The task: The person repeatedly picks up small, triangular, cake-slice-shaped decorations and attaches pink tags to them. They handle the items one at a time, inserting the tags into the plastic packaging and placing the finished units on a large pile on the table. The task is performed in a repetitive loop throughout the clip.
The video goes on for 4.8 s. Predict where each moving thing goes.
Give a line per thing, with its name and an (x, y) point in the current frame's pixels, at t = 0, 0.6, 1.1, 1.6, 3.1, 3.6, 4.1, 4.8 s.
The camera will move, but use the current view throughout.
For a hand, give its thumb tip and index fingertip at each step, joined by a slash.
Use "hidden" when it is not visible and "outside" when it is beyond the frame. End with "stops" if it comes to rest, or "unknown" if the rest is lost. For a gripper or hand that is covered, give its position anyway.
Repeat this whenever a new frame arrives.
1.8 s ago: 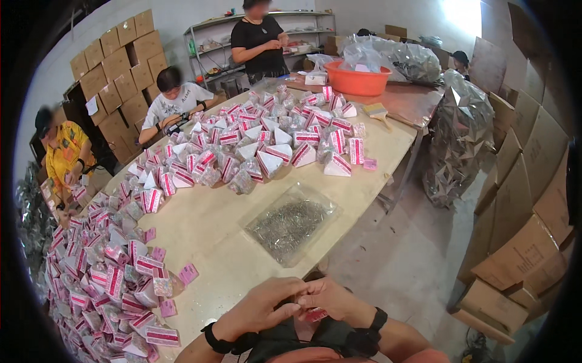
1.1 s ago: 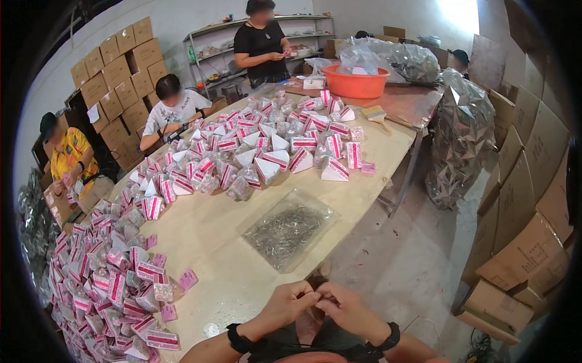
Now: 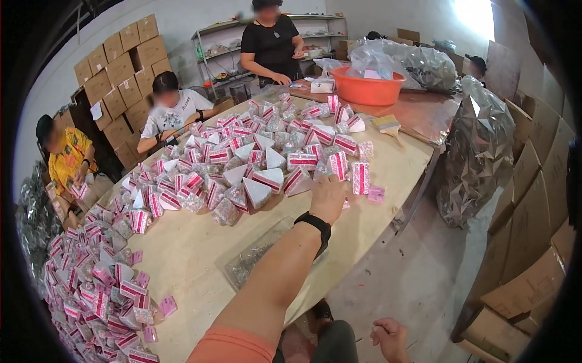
wrapped cake-slice decoration: (335, 188) (302, 263) (206, 334) (191, 335) (167, 334) (174, 330) (172, 331) (178, 330)
left hand: (334, 198)/(336, 188) (307, 277)/(304, 237) (184, 312)/(205, 314) (182, 320)/(201, 312) (179, 345)/(174, 310) (186, 340)/(185, 312) (188, 339)/(178, 312) (184, 339)/(182, 314)
right hand: (377, 328)/(373, 323) (359, 340)/(355, 333) (305, 354)/(302, 350) (279, 355)/(275, 348) (196, 350)/(188, 344) (196, 346)/(192, 340) stops

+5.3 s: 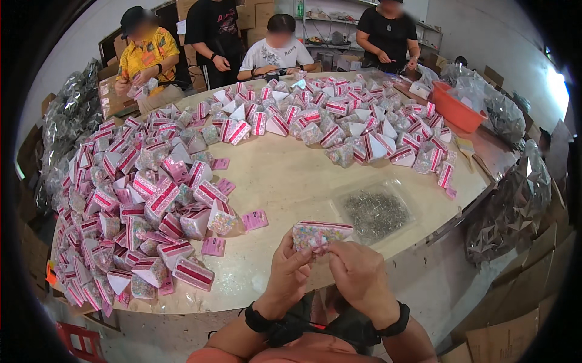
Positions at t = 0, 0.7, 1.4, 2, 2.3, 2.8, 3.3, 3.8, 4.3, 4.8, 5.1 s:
wrapped cake-slice decoration: (320, 237) (316, 237) (313, 237) (294, 234) (290, 233) (289, 235) (289, 235) (289, 235) (295, 238) (306, 243) (309, 251)
pink hang tag: hidden hidden hidden hidden hidden (370, 258) (362, 266) (363, 274) hidden hidden hidden
left hand: (311, 249)/(306, 226) (315, 253)/(296, 223) (314, 254)/(292, 224) (299, 243)/(279, 226) (298, 244)/(281, 228) (318, 262)/(329, 271) (319, 275)/(316, 285) (306, 274)/(302, 264) (302, 257)/(289, 224) (305, 253)/(300, 226) (308, 265)/(300, 234)
right hand: (333, 257)/(333, 250) (330, 259)/(330, 248) (334, 259)/(332, 252) (341, 262)/(339, 258) (340, 264)/(340, 259) (330, 280)/(332, 270) (326, 287)/(328, 281) (327, 295)/(329, 290) stops

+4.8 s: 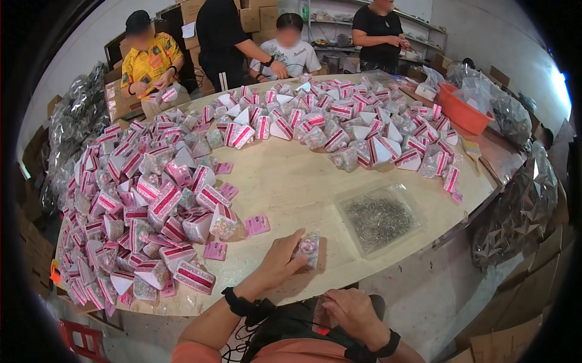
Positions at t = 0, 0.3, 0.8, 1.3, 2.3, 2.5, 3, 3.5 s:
wrapped cake-slice decoration: (307, 249) (310, 257) (298, 247) (292, 242) (265, 238) stops
left hand: (306, 259)/(302, 231) (309, 271)/(303, 240) (301, 267)/(294, 237) (306, 264)/(287, 230) (284, 257)/(256, 225) (284, 258)/(255, 225) (288, 260)/(257, 227) (285, 259)/(251, 227)
right hand: (325, 305)/(328, 297) (325, 304)/(327, 294) (329, 296)/(328, 288) (312, 270)/(311, 261) (294, 264)/(294, 261) (295, 266)/(291, 258) (299, 267)/(297, 263) (300, 268)/(299, 264)

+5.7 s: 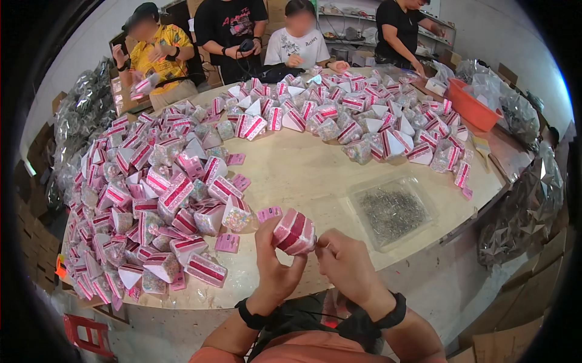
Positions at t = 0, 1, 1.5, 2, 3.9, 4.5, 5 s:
wrapped cake-slice decoration: (295, 232) (288, 218) (232, 213) (250, 216) stops
pink hang tag: hidden (323, 265) hidden hidden (281, 218) stops
pink hang tag: (467, 192) (467, 192) (467, 192) (467, 192) (324, 277) (318, 277) (310, 281)
left hand: (304, 249)/(279, 220) (288, 236)/(269, 207) (219, 227)/(210, 205) (290, 263)/(291, 242) (322, 283)/(327, 266) (318, 286)/(319, 261) (321, 283)/(320, 278)
right hand: (322, 247)/(321, 250) (331, 258)/(328, 251) (358, 268)/(352, 269) (467, 211)/(473, 203) (334, 281)/(335, 275) (332, 265)/(335, 264) (322, 268)/(323, 270)

